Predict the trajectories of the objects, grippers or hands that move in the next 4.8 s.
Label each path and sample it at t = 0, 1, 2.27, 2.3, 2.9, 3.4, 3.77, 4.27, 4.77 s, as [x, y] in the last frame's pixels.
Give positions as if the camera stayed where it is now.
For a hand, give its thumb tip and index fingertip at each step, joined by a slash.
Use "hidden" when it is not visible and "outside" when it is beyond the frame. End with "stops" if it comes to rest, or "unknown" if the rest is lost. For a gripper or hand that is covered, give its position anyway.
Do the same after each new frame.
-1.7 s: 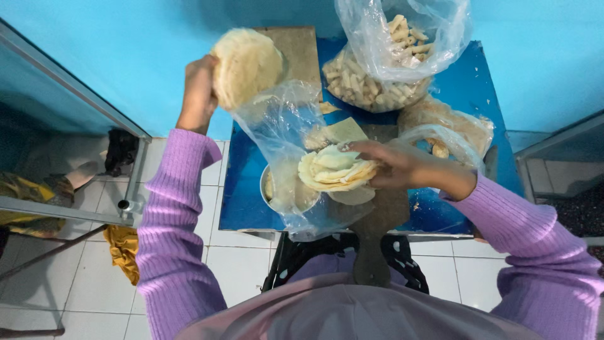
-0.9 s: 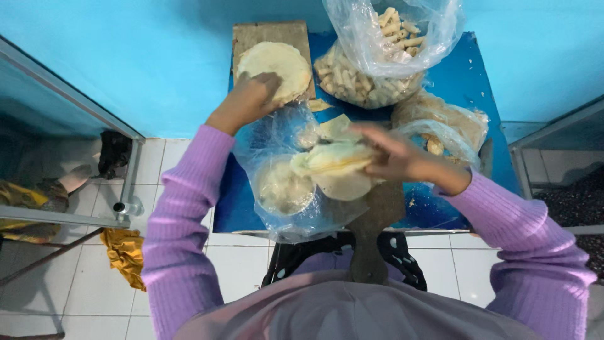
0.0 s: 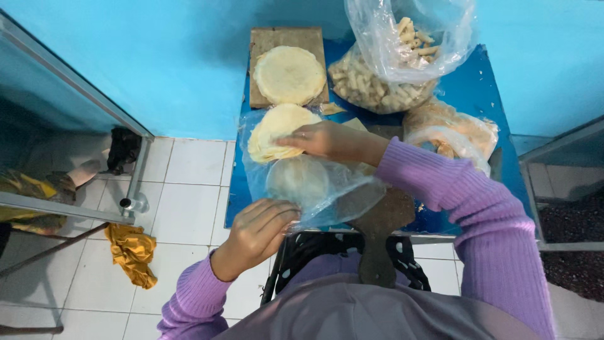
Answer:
neat stack of round wrappers: [290, 75] [290, 75] [290, 75] [290, 75] [290, 75] [290, 75] [281, 57] [276, 52] [270, 30]
ragged stack of round wrappers: [282, 133] [280, 121] stops
clear flat plastic bag: [307, 179] [307, 179] [284, 132] [284, 132] [287, 124] stops
left hand: [289, 223]/[293, 214] [288, 229]/[294, 218] [269, 95]/[249, 76] [269, 95]/[246, 75] [272, 126]/[249, 91] [296, 135]/[306, 111] [298, 140]/[313, 121] [299, 140]/[305, 110] [289, 113]/[299, 83]
right hand: [304, 147]/[272, 135] [293, 102]/[257, 71] [301, 99]/[277, 60] [300, 102]/[277, 64] [288, 140]/[271, 118] [303, 81]/[290, 63] [287, 86]/[256, 47] [284, 67]/[257, 20] [287, 41]/[288, 2]

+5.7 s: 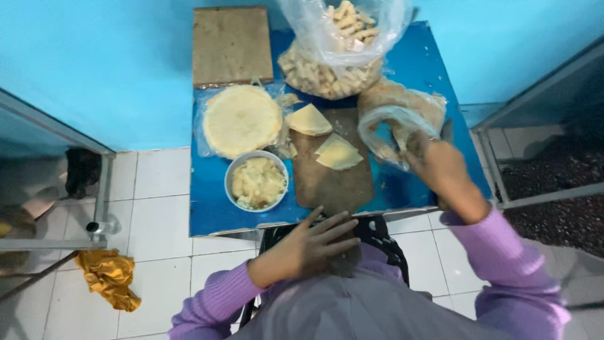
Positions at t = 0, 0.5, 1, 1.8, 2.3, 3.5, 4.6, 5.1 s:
white plastic spoon: [402, 140] [402, 140] [402, 141] [404, 150] [406, 154] [407, 146] [402, 148] [402, 148]
thin wrapper wedge: [340, 156] [340, 156] [340, 156] [343, 170] [342, 193] [346, 193] [343, 188] [342, 188]
left hand: [331, 266]/[358, 241] [328, 276]/[359, 256] [333, 182]/[322, 165] [326, 176]/[324, 166] [322, 197]/[319, 182] [330, 199]/[334, 181] [337, 202]/[340, 190] [337, 208]/[340, 195]
right hand: [402, 155]/[411, 140] [398, 142]/[406, 130] [417, 144]/[432, 135] [417, 156]/[429, 152] [427, 164]/[443, 155] [411, 167]/[421, 155] [347, 203]/[355, 189] [351, 213]/[353, 195]

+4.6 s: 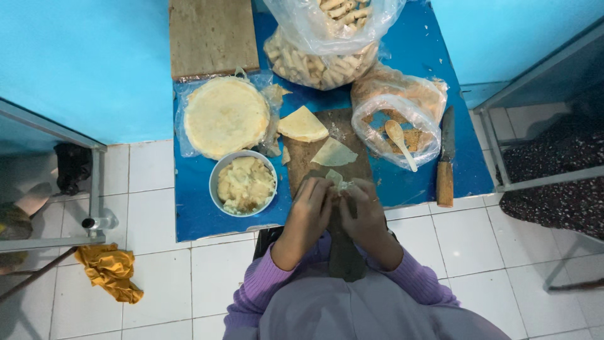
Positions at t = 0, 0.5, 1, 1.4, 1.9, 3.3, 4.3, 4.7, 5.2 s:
white plastic spoon: [399, 140] [399, 140] [399, 140] [399, 140] [399, 140] [399, 140] [398, 135] [389, 135] [352, 187]
thin wrapper wedge: [337, 183] [336, 184] [335, 182] [334, 182] [334, 176] [345, 172] hidden hidden hidden
thin wrapper wedge: [333, 153] [333, 153] [333, 153] [333, 153] [333, 153] [333, 153] [337, 149] [339, 172] [332, 192]
left hand: [331, 197]/[334, 185] [331, 204]/[334, 191] [330, 195]/[332, 187] [328, 197]/[332, 188] [324, 186]/[330, 179] [332, 178]/[325, 149] [322, 148]/[319, 134] [323, 168]/[320, 149] [317, 201]/[309, 167]
right hand: [342, 198]/[350, 184] [346, 208]/[348, 190] [343, 195]/[348, 178] [342, 195]/[344, 181] [343, 181]/[342, 170] [345, 176]/[351, 131] [409, 142]/[418, 131] [407, 142]/[417, 135] [376, 188]/[384, 182]

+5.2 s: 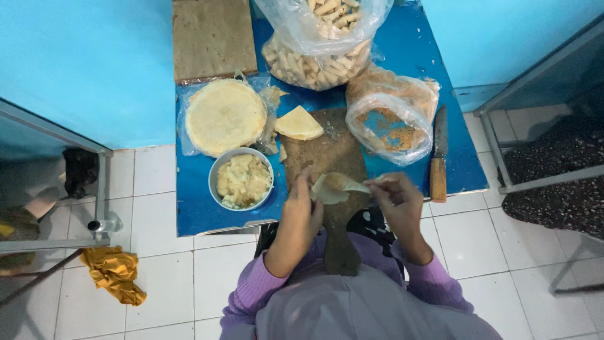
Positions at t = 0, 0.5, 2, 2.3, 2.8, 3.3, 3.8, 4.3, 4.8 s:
white plastic spoon: [349, 185] [335, 192] [399, 134] stops
thin wrapper wedge: [328, 189] [326, 189] [326, 185] [327, 183] [326, 186] [327, 185] [326, 182] [326, 177] [324, 172]
left hand: [315, 199]/[307, 165] [304, 197]/[302, 172] [322, 200]/[323, 189] [322, 200]/[323, 188] [322, 209]/[323, 197] [320, 194]/[322, 185] [321, 196]/[324, 189] [320, 185]/[321, 180] [317, 181]/[317, 164]
right hand: [373, 187]/[381, 180] [364, 204]/[363, 198] [336, 195]/[346, 172] [330, 199]/[341, 178] [334, 204]/[334, 185] [336, 194]/[337, 169] [334, 192]/[335, 170] [333, 187]/[328, 171] [333, 181]/[330, 164]

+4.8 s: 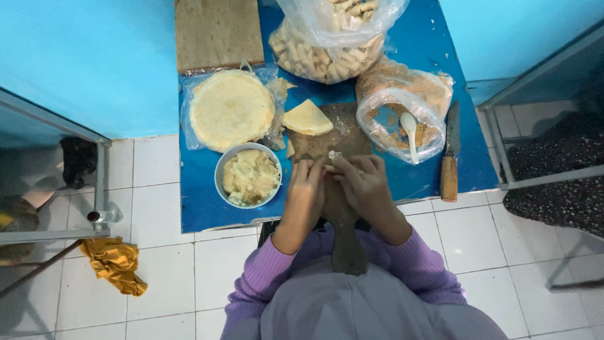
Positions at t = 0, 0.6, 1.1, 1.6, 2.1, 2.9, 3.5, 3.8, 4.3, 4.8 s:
stack of wrapper wedges: [307, 118] [307, 118] [302, 115] [316, 136] [318, 168] [319, 178] [313, 175] [316, 174] [321, 180] [292, 184]
thin wrapper wedge: hidden hidden hidden hidden hidden [335, 167] [326, 144] stops
left hand: [322, 177]/[324, 160] [335, 181]/[322, 151] [325, 181]/[323, 161] [316, 173]/[313, 151] [321, 184]/[326, 176] [309, 186]/[316, 178] [303, 184]/[311, 173] [306, 184]/[315, 172] [315, 190]/[319, 175] [283, 197]/[287, 190]
right hand: [339, 177]/[337, 160] [398, 23]/outside [313, 133]/[297, 96] [329, 147]/[336, 115] [334, 181]/[338, 170] [345, 164]/[357, 129] [341, 158]/[335, 142] [339, 168]/[342, 149] [337, 174]/[346, 152] [343, 154]/[343, 145]

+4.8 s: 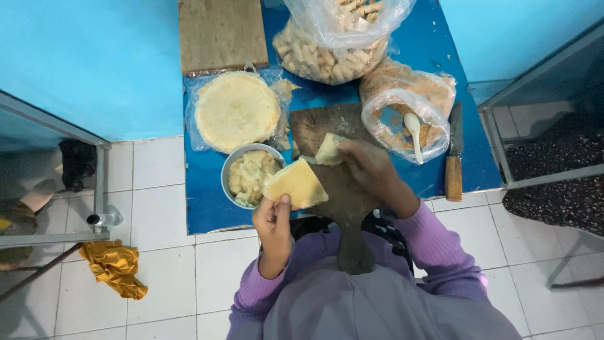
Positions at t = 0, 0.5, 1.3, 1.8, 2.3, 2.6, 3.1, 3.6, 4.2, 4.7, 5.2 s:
stack of wrapper wedges: [295, 185] [313, 176] [317, 185] [324, 185] [313, 187] [301, 188] [313, 178] [325, 178] [329, 189] [315, 208] [307, 201]
thin wrapper wedge: hidden hidden [351, 156] [349, 163] [372, 139] [338, 156] [342, 158] [342, 158] [342, 158] [342, 158] hidden
thin wrapper wedge: hidden hidden hidden hidden hidden hidden hidden hidden [339, 184] [371, 156] [342, 167]
left hand: [287, 198]/[290, 191] [302, 198]/[309, 181] [311, 191]/[313, 194] [318, 193]/[322, 185] [302, 195]/[306, 194] [290, 197]/[292, 188] [301, 198]/[309, 181] [324, 200]/[329, 187] [321, 198]/[323, 186] [304, 211]/[308, 201] [295, 208]/[298, 198]
right hand: [347, 154]/[346, 146] [344, 172]/[347, 159] [364, 156]/[371, 131] [357, 176]/[372, 150] [383, 140]/[400, 114] [350, 168]/[344, 159] [354, 187]/[353, 169] [332, 192]/[337, 180] [349, 185]/[357, 168] [389, 151]/[397, 143] [357, 187]/[352, 180]

